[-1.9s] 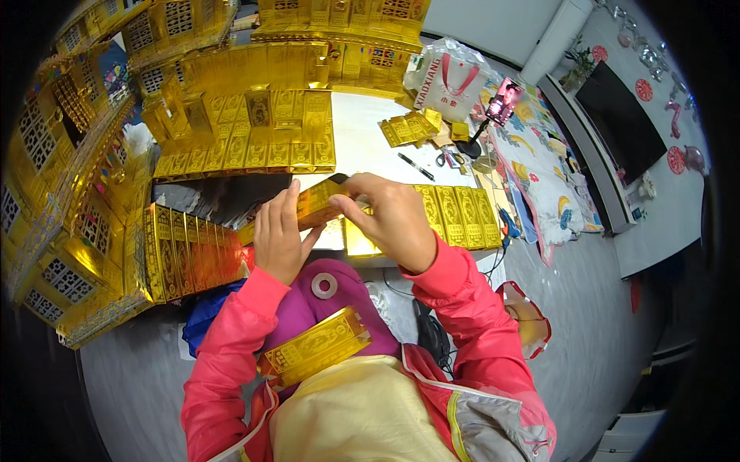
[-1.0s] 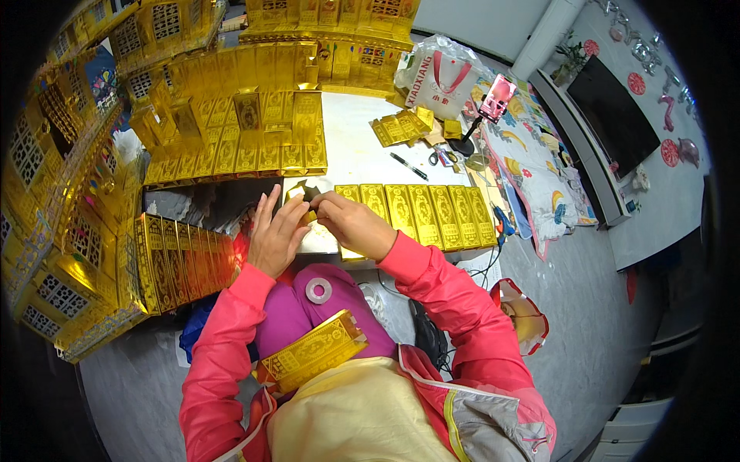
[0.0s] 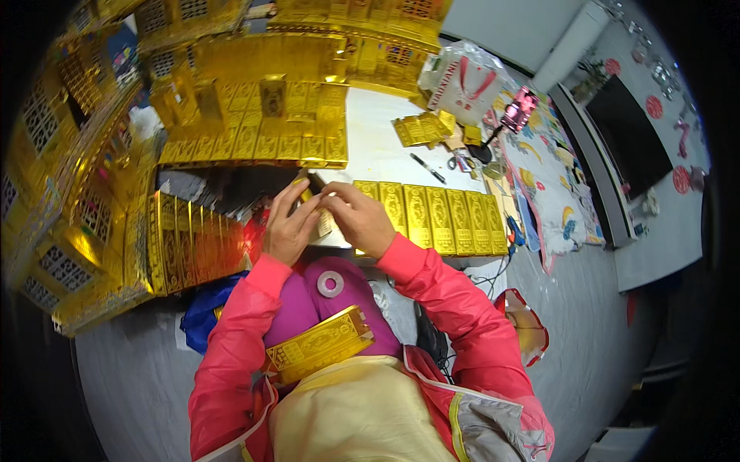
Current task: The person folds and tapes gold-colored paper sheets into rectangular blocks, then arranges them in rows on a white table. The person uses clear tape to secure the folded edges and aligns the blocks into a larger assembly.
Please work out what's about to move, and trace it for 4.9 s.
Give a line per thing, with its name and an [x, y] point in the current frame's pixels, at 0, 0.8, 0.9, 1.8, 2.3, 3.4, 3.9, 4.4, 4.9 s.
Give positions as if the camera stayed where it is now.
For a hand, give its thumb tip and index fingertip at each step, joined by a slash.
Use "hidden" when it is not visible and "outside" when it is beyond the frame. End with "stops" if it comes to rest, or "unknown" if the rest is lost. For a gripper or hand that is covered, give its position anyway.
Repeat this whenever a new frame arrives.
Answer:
gold paper block: [309, 191] [337, 197] [337, 197] [319, 185] [305, 197] [323, 192] [316, 190] [328, 197] [332, 204]
left hand: [315, 213]/[318, 195] [333, 216]/[333, 206] [335, 218]/[335, 206] [342, 234]/[320, 212] [332, 221]/[301, 189] [326, 220]/[330, 196] [322, 210]/[318, 197] [327, 216]/[324, 206] [339, 224]/[323, 201]
right hand: [331, 213]/[325, 201] [350, 192]/[347, 180] [345, 186]/[342, 177] [351, 180]/[365, 176] [351, 200]/[355, 169] [345, 215]/[338, 205] [334, 209]/[330, 198] [341, 192]/[339, 179] [335, 199]/[338, 186]

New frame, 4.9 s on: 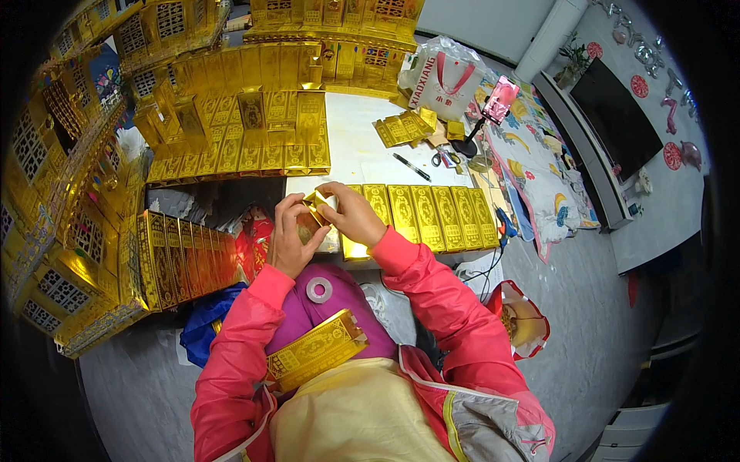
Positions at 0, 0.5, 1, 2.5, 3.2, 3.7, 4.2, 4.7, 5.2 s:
gold paper block: [314, 210] [307, 194] [328, 222] stops
gold paper sleeve block: hidden hidden hidden hidden hidden hidden [311, 350] [315, 316] [310, 326]
stack of flat gold paper sheets: [316, 350] [316, 350] [322, 350] [323, 349] [321, 348] [322, 346] [331, 357] [357, 380] [357, 380]
left hand: [324, 230]/[306, 208] [323, 292]/[317, 274] [320, 357]/[313, 333] [314, 361]/[314, 342] [317, 359]/[321, 341] [322, 365]/[322, 337] [319, 364]/[318, 354] [294, 315]/[293, 313] [276, 305]/[337, 309]
right hand: [318, 205]/[320, 192] [335, 226]/[325, 233] [336, 253]/[329, 257] [448, 241]/[454, 222] [395, 235]/[398, 215] [360, 242]/[355, 218] [336, 255]/[329, 240] [329, 265]/[325, 258] [325, 264]/[325, 254]

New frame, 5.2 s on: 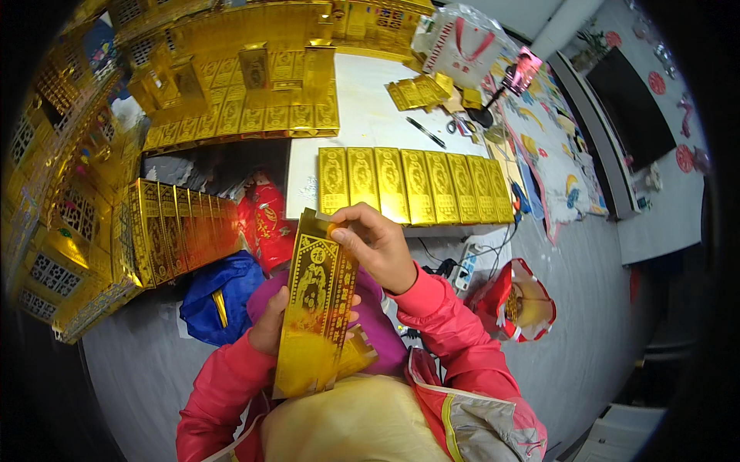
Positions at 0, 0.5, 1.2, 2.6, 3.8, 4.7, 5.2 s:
gold paper sleeve block: [316, 303] [367, 326] [427, 321] [416, 331] [416, 309] [404, 314] [374, 270]
stack of flat gold paper sheets: [354, 353] [354, 353] [387, 341] [383, 349] stops
left hand: [278, 279]/[345, 283] [335, 306]/[367, 319] [383, 328]/[380, 298] [398, 360]/[398, 317] [367, 328]/[373, 309] [373, 320]/[372, 301] [386, 306]/[337, 238]
right hand: [334, 233]/[334, 222] [424, 284]/[427, 277] [456, 281]/[456, 276] [443, 332]/[439, 297] [474, 270]/[461, 261] [462, 279]/[462, 270] [423, 317]/[424, 308]

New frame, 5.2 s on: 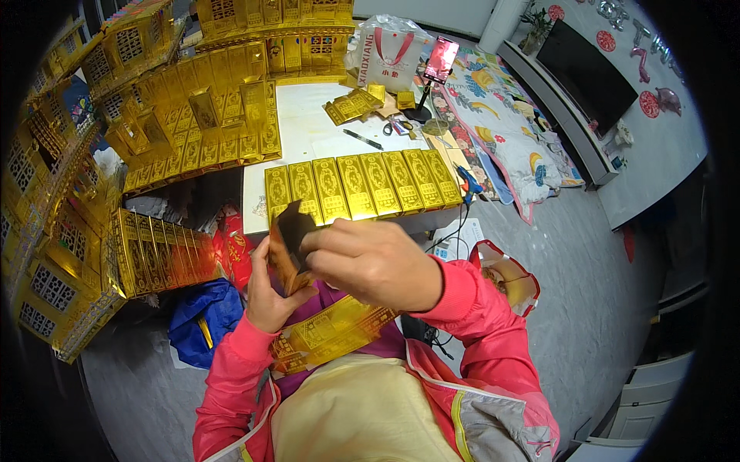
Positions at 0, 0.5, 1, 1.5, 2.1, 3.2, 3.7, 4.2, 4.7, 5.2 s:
gold paper sleeve block: [290, 248] [286, 256] [277, 262] [280, 258] [277, 249] [317, 263] [314, 263] [283, 243] [271, 255] [282, 261]
left hand: [320, 288]/[269, 233] [297, 292]/[295, 278] [297, 302]/[292, 281] [305, 295]/[299, 279] [290, 276]/[275, 264] [329, 290]/[297, 273] [329, 289]/[297, 272] [349, 325]/[313, 298] [308, 288]/[272, 248] [318, 276]/[271, 247]
right hand: [331, 280]/[322, 266] [324, 295]/[311, 284] [310, 303]/[299, 286] [298, 299]/[290, 253] [316, 280]/[292, 260] [320, 262]/[309, 238] [324, 267]/[311, 233] [345, 225]/[349, 189] [324, 266]/[320, 224] [328, 286]/[313, 275]

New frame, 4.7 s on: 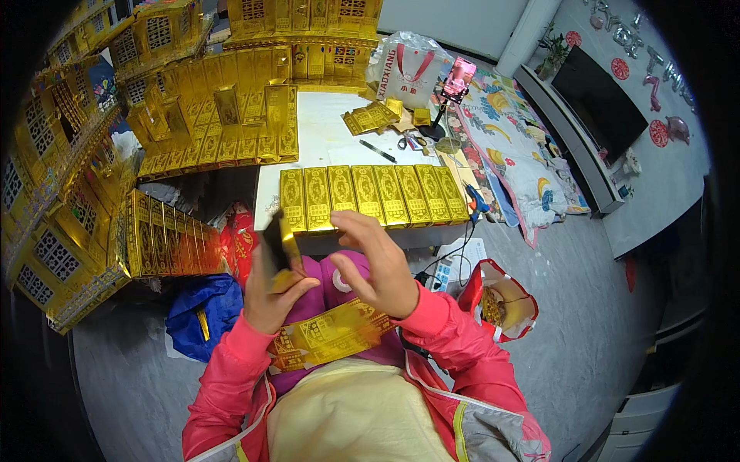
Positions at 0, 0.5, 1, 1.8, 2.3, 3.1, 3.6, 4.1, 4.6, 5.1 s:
gold paper sleeve block: [281, 251] [292, 257] [301, 250] [316, 254] [336, 260] [333, 247] [286, 220] [265, 203] [266, 206] [264, 198]
left hand: [314, 286]/[283, 244] [324, 277]/[282, 243] [323, 286]/[309, 262] [326, 280]/[319, 260] [348, 286]/[317, 260] [338, 276]/[306, 233] [297, 249]/[282, 223] [255, 213]/[248, 204] [263, 217]/[248, 205] [279, 244]/[276, 210]
right hand: [333, 263]/[334, 222] [335, 283]/[322, 270] [341, 287]/[333, 273] [342, 278]/[330, 266] [338, 256]/[330, 237] [374, 238]/[379, 207] [327, 265]/[338, 249] [406, 247]/[409, 234] [448, 233]/[453, 228] [450, 233]/[463, 212]

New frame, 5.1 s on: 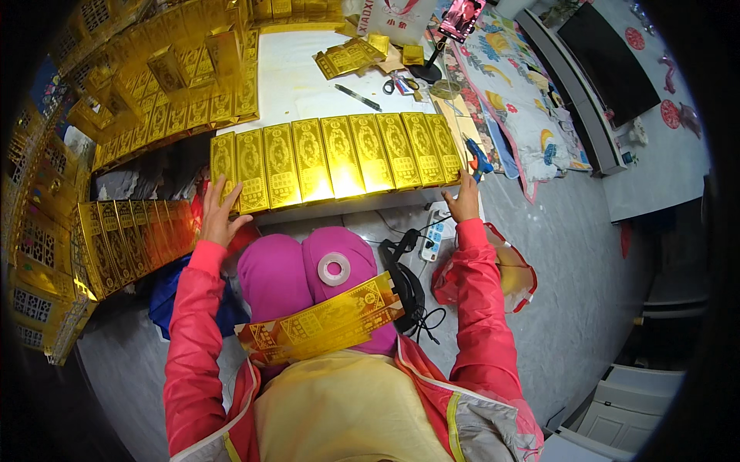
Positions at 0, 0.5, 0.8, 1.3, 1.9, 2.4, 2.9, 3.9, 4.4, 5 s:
gold paper block: [252, 171] [238, 162] [237, 163] [239, 154] [241, 154] stops
row of gold paper blocks: [370, 152] [361, 145] [360, 144] [359, 140] stops
left hand: [247, 219]/[239, 181] [240, 210]/[236, 176] [241, 209]/[238, 178] [240, 204]/[238, 172] [241, 202]/[238, 171] [247, 202]/[239, 169] [266, 197]/[263, 171] [265, 197]/[263, 171] [266, 197]/[263, 171] [272, 198]/[264, 163]
right hand: [446, 192]/[462, 169] [441, 184]/[452, 161] [431, 182]/[454, 154] [427, 178]/[449, 154] [427, 177]/[449, 153] [427, 177]/[450, 154] [431, 174]/[447, 152] [328, 185]/[321, 170] [327, 186]/[322, 172] [351, 179]/[351, 159]

